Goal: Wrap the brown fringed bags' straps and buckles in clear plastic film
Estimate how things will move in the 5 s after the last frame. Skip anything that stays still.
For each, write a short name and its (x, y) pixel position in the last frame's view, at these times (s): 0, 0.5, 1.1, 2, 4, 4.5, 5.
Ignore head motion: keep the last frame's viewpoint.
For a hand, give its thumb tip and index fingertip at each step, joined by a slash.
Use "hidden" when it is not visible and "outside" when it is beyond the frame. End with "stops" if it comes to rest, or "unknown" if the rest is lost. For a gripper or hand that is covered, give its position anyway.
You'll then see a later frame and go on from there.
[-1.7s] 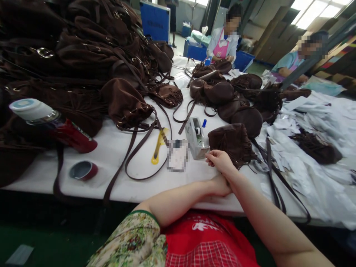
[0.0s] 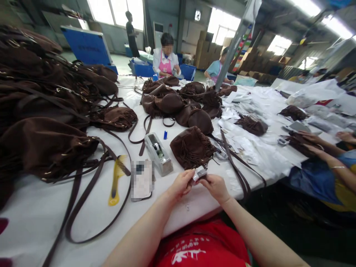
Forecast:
brown fringed bag with strap: (192, 148) (192, 138) (187, 140) (243, 112) stops
brown fringed bag with strap: (200, 121) (200, 121) (200, 121) (200, 121) (243, 111) (193, 131) (193, 132)
left hand: (196, 169)/(198, 179) (191, 174)/(189, 173) (195, 180)/(198, 174) (195, 180)/(195, 167) unknown
right hand: (201, 180)/(205, 187) (226, 162)/(225, 159) (200, 143)/(200, 147) (214, 117)/(217, 118) (271, 91)/(260, 94) (208, 142)/(210, 141) (220, 178)/(220, 179)

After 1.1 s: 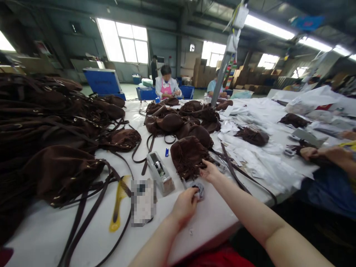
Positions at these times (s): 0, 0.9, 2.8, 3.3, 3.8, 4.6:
brown fringed bag with strap: (189, 156) (240, 125) stops
brown fringed bag with strap: (200, 135) (200, 135) (239, 124) (194, 147) (194, 148) (195, 150)
left hand: (197, 198)/(201, 191) (197, 198)/(197, 184) unknown
right hand: (201, 159)/(201, 163) (211, 132)/(215, 132) (256, 109)/(247, 111) (208, 157)/(210, 156) (223, 195)/(224, 196) (182, 200)/(176, 202)

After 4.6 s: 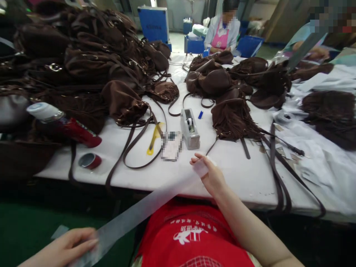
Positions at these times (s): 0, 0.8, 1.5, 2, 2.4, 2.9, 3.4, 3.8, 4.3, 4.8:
clear plastic film sleeve: (146, 208) (146, 209) (145, 231) (150, 223) (156, 221) (175, 205) (163, 202) (159, 203) (160, 206) (159, 209)
right hand: (203, 157)/(197, 156) (141, 226)/(140, 228) (166, 182)/(163, 190) (203, 160)/(201, 160) (187, 165)/(185, 174) (172, 189)/(170, 190) (210, 165)/(205, 170) (220, 161)/(214, 169) (216, 164)/(212, 171) (211, 164)/(208, 171)

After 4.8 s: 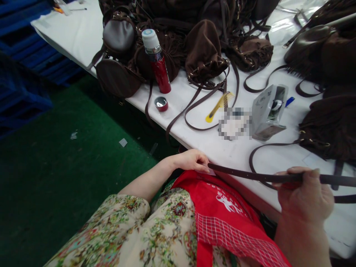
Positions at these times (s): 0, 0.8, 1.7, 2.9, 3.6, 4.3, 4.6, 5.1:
brown fringed bag with strap: (331, 128) outside outside outside outside outside stops
clear plastic film sleeve: (208, 171) hidden (212, 161) (251, 150) (241, 168) (272, 169) (257, 164) (256, 165)
right hand: (312, 170)/(291, 172) (256, 158)/(243, 159) (241, 152)/(226, 147) (256, 155)/(253, 147) (268, 167)/(258, 166) (288, 157)/(261, 158) (267, 154)/(245, 156) (266, 155)/(244, 155)

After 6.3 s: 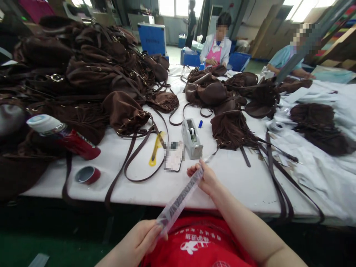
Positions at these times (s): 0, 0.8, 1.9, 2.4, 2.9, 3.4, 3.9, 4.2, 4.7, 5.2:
brown fringed bag with strap: (232, 130) (228, 135) (230, 141) (228, 138) (233, 135) (228, 133) (227, 134) (231, 131) stops
clear plastic film sleeve: (181, 199) (174, 194) (179, 188) (164, 201) (144, 185) (136, 192) (143, 199) (137, 194) (137, 190) (137, 191)
left hand: (163, 224)/(164, 244) (166, 214)/(169, 226) (175, 199)/(180, 211) unknown
right hand: (200, 157)/(201, 169) (200, 174)/(191, 178) (179, 216)/(166, 209) (266, 233)/(245, 207) (232, 201)/(233, 206) (241, 178)/(244, 192) (239, 180)/(235, 174) (226, 180)/(219, 177) (226, 180)/(222, 175) (225, 187)/(225, 187)

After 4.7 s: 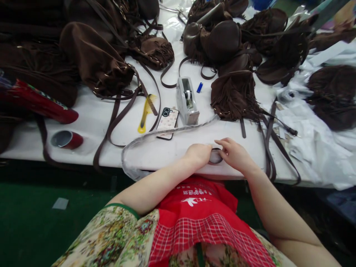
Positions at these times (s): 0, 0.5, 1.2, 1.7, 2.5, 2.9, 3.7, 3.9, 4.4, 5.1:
clear plastic film sleeve: (125, 156) (126, 157) (126, 154) (126, 156) (128, 155) (128, 155) stops
left hand: (210, 152)/(209, 153) (219, 171)/(213, 160) (200, 151)/(201, 152) (207, 158)/(204, 159) (212, 150)/(217, 149) (213, 149)/(213, 149) (215, 154)/(211, 143) (212, 152)/(211, 151) (208, 143)/(208, 142) (212, 147)/(212, 141)
right hand: (219, 150)/(215, 145) (217, 156)/(217, 156) (216, 154)/(214, 154) (218, 151)/(215, 152) (222, 151)/(217, 153) (222, 147)/(217, 148) (218, 146)/(219, 149) (218, 143)/(220, 146) (219, 143)/(219, 142) (218, 142)/(217, 140)

